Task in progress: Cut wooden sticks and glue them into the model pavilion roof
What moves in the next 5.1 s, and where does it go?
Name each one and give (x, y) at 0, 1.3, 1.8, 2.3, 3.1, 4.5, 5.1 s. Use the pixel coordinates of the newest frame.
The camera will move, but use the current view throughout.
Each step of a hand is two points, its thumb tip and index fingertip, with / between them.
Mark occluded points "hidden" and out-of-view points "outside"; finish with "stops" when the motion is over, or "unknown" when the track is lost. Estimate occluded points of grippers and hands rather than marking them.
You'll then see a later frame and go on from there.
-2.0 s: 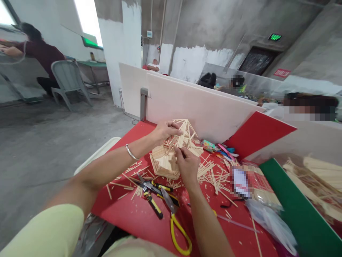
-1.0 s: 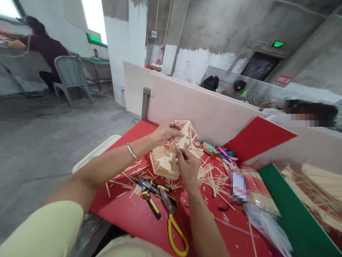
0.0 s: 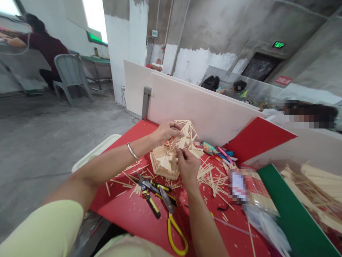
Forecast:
thin wooden stick: (179, 141) (180, 141) (180, 141) (179, 141) (177, 150) (141, 199) (141, 199)
left hand: (185, 135)/(181, 130) (185, 135)/(181, 130) (185, 135)/(181, 130) (185, 134)/(181, 130) (178, 132)/(175, 130) (133, 163)/(133, 165) (178, 139)/(174, 138)
right hand: (178, 149)/(176, 155) (178, 149)/(176, 154) (179, 148)/(176, 152) (178, 148)/(176, 154) (173, 163)/(172, 166) (148, 205)/(146, 207) (174, 152)/(170, 155)

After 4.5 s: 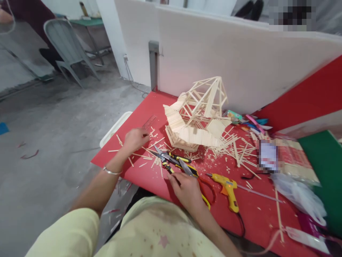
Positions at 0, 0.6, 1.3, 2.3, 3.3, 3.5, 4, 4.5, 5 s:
thin wooden stick: hidden (201, 112) (208, 106) (208, 105) (208, 106) (208, 106) (208, 102) (167, 163) (159, 165)
left hand: (150, 137)/(150, 139) (204, 103)/(197, 103) (215, 96)/(206, 89) (214, 94)/(206, 89) (215, 94)/(207, 90) (215, 94)/(207, 90) (213, 94)/(206, 90) (171, 163)/(173, 160) (160, 166)/(163, 166)
right hand: (170, 175)/(168, 176) (199, 121)/(192, 127) (204, 114)/(197, 120) (206, 118)/(208, 119) (206, 120)/(211, 111) (205, 120)/(211, 111) (204, 125)/(202, 113) (190, 189)/(189, 178) (172, 174)/(172, 166)

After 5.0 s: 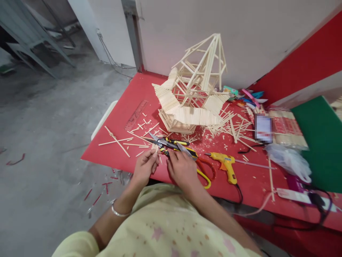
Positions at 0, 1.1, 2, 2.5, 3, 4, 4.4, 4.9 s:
black and yellow snips: (164, 146) (173, 153) (174, 161) (174, 161) (173, 168) (170, 169) stops
thin wooden stick: (156, 153) (148, 147) (160, 155) (158, 159) (160, 161) (152, 162) (154, 168) (155, 170)
left hand: (158, 153)/(160, 153) (149, 151)/(152, 145) (162, 156)/(165, 164) (158, 158)/(161, 165) (159, 164)/(164, 166) (158, 167)/(159, 173) (157, 171)/(158, 176) (156, 173)/(157, 177)
right hand: (171, 160)/(170, 152) (175, 172)/(173, 156) (175, 175)/(175, 151) (175, 174)/(177, 151) (174, 180)/(170, 161) (176, 180)/(170, 158) (177, 181)/(170, 163) (176, 179)/(169, 159)

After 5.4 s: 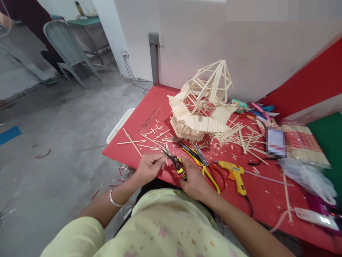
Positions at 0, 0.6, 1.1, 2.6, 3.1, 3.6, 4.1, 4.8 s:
black and yellow snips: (177, 166) (179, 169) (180, 159) stops
thin wooden stick: (162, 158) (165, 166) (161, 156) (211, 89) (212, 89) (213, 89) (212, 87) (215, 85)
left hand: (166, 158)/(164, 169) (168, 166)/(170, 171) (166, 149)/(166, 150) (220, 79)/(209, 73) (218, 80)/(210, 73) (218, 80)/(211, 74) (219, 80)/(210, 75) (218, 74)/(210, 73)
right hand: (180, 176)/(177, 162) (185, 179)/(179, 165) (181, 168)/(185, 153) (206, 101)/(203, 109) (210, 101)/(214, 101) (210, 101)/(215, 100) (209, 104)/(209, 99) (211, 106)/(213, 99)

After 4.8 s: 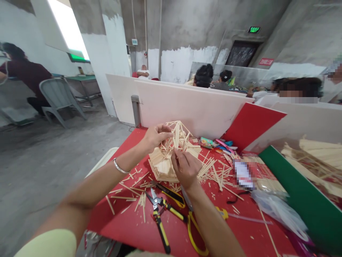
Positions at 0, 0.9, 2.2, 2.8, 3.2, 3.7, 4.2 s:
yellow utility knife: (172, 194) (172, 194) (171, 202) (164, 219) (157, 228) (158, 228) (149, 236)
thin wooden stick: (174, 141) (154, 189) (142, 210) (144, 216) (140, 220) (130, 229) (130, 230)
left hand: (174, 134)/(170, 132) (158, 185)/(159, 185) (146, 203)/(147, 204) (149, 208)/(151, 212) (144, 222)/(143, 232) (128, 230)/(131, 233) (136, 225)/(135, 236)
right hand: (174, 156)/(174, 151) (168, 208)/(166, 201) (167, 208)/(168, 196) (163, 227)/(160, 209) (159, 241)/(156, 221) (160, 240)/(156, 223) (154, 248)/(149, 228)

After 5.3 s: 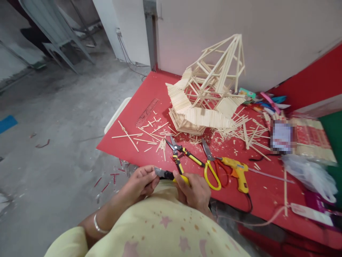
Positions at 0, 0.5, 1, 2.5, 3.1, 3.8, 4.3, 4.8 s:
yellow utility knife: (173, 176) (189, 149) (211, 151) stops
thin wooden stick: (153, 173) (166, 157) (196, 133) (220, 78) stops
left hand: (159, 171)/(155, 182) (170, 148)/(170, 149) (201, 119)/(196, 122) (236, 60)/(224, 52) (233, 63)/(223, 54) stops
right hand: (179, 182)/(176, 172) (187, 153)/(188, 145) (192, 147)/(186, 150) (214, 93)/(208, 98) (214, 95)/(209, 98) (214, 95)/(211, 101) (215, 95)/(214, 101) (216, 95)/(216, 98)

